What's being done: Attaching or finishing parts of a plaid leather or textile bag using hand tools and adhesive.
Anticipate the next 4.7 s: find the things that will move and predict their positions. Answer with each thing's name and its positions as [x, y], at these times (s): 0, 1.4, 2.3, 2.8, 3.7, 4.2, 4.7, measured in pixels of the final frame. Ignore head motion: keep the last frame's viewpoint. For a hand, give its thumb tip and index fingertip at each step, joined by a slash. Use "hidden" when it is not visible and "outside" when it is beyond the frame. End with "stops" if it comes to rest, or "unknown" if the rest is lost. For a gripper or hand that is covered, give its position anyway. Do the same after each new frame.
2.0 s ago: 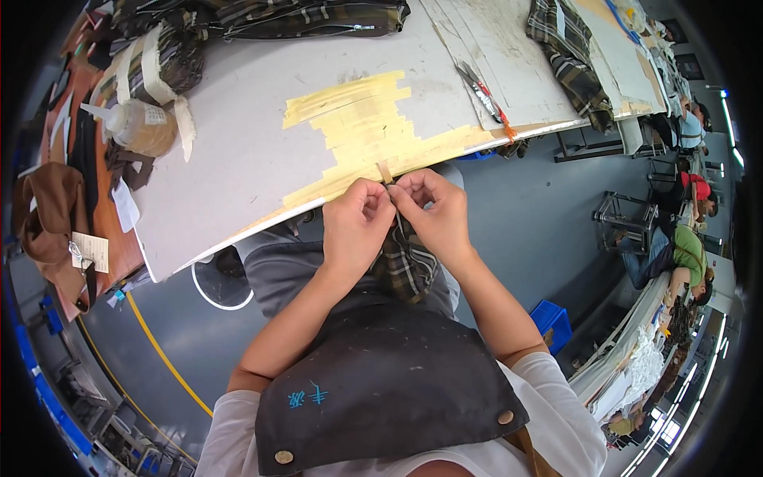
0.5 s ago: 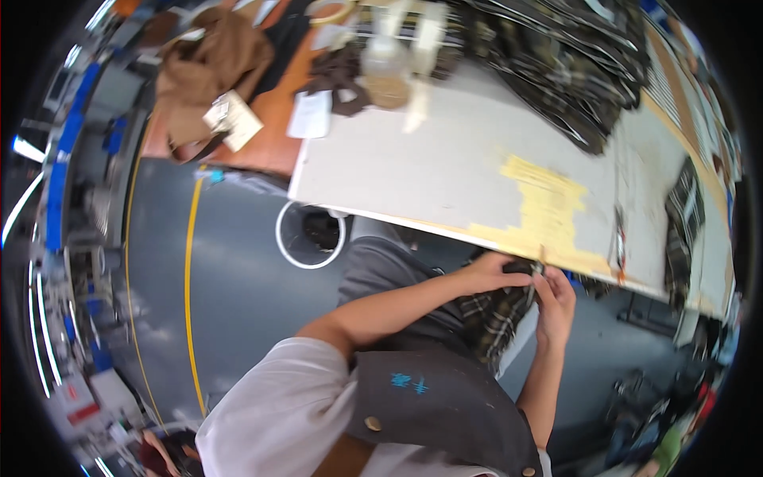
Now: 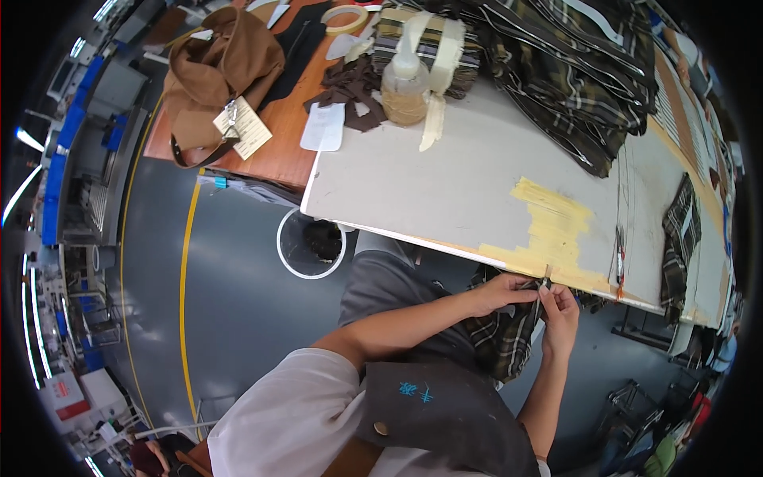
dark plaid zippered bag: [503, 328] [493, 330] [521, 365] [565, 351] [523, 369] [570, 394] [613, 338]
left hand: [533, 296]/[543, 282] [516, 291]/[520, 284] [471, 373]/[499, 367] [494, 363]/[510, 359] [519, 354]/[536, 363] [495, 383]/[505, 370] [515, 415]/[521, 406]
right hand: [543, 288]/[548, 293] [501, 332]/[523, 311] [524, 383]/[527, 374] [515, 367]/[522, 355] [527, 375]/[547, 341] [627, 415]/[625, 408] [694, 275]/[694, 260]

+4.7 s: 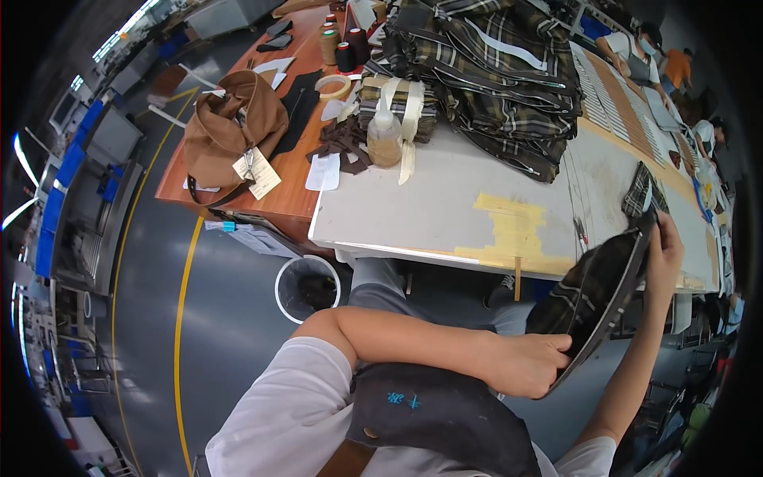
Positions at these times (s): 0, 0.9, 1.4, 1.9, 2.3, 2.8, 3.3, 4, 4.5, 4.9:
dark plaid zippered bag: [590, 298] [531, 351] [495, 347] [477, 333] [479, 331] [483, 327] [484, 327] [493, 327] [496, 325] [500, 325]
left hand: [521, 392]/[524, 384] [527, 341]/[539, 339] [505, 335]/[520, 343] [493, 318]/[502, 326] [489, 310]/[500, 320] [492, 302]/[503, 311] [492, 298]/[500, 307] [505, 286]/[512, 287] [488, 305]/[492, 291] [501, 303]/[501, 299]
right hand: [651, 223]/[648, 213] [562, 354]/[570, 344] [525, 349]/[526, 343] [509, 330]/[509, 326] [511, 321]/[510, 322] [518, 309]/[518, 311] [517, 320]/[523, 314] [517, 301]/[517, 299] [514, 300]/[512, 295] [509, 308]/[510, 299]

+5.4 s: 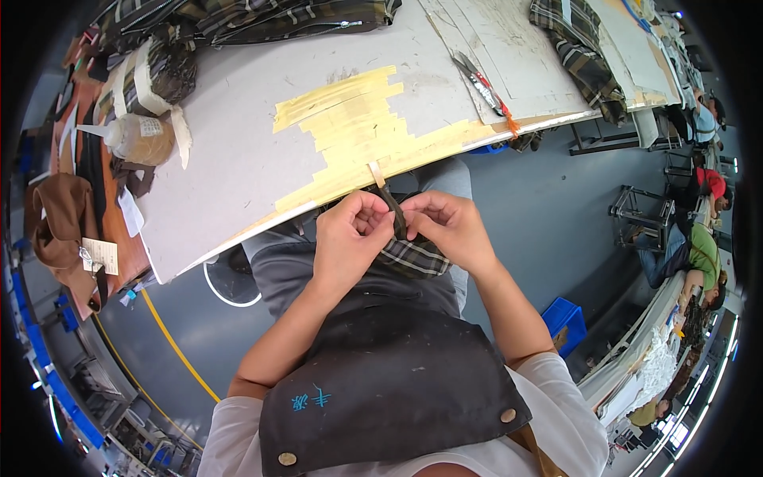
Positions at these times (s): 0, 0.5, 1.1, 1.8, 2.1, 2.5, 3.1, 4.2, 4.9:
dark plaid zippered bag: [403, 250] [405, 250] [406, 252] [408, 247] [409, 251] [406, 250] [398, 235] [392, 235] [389, 239]
left hand: [390, 215]/[384, 213] [396, 215]/[385, 213] [393, 216]/[386, 212] [388, 212]/[386, 212] [388, 205]/[381, 207] [386, 203]/[384, 206] [384, 211]/[358, 190] [382, 199]/[385, 191] [373, 195]/[374, 196]
right hand: [411, 218]/[402, 210] [408, 212]/[405, 213] [406, 213]/[407, 214] [404, 206]/[404, 204] [400, 208]/[404, 206] [395, 205]/[400, 195] [400, 185]/[406, 184] [400, 196]/[405, 195] [400, 239]/[406, 215]

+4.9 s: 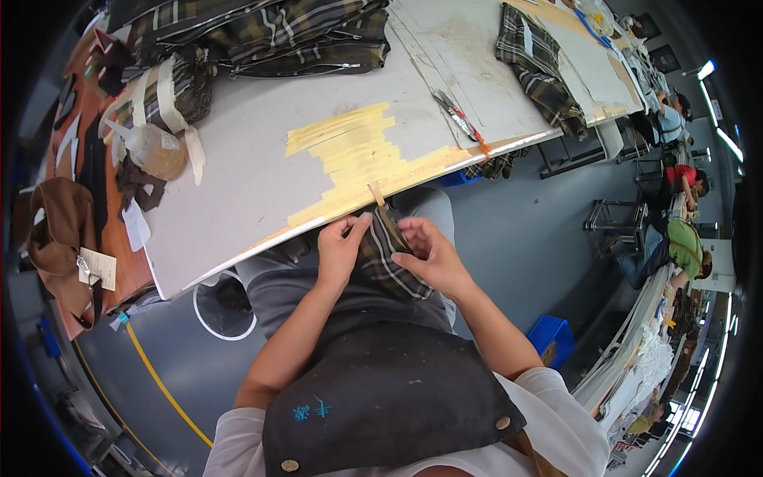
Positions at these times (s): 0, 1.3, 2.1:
dark plaid zippered bag: [384, 256] [386, 318] [404, 325]
left hand: [366, 218]/[367, 220] [329, 362]/[367, 329] [345, 300]/[379, 260]
right hand: [395, 253]/[398, 232] [425, 312]/[422, 296] [366, 306]/[355, 265]

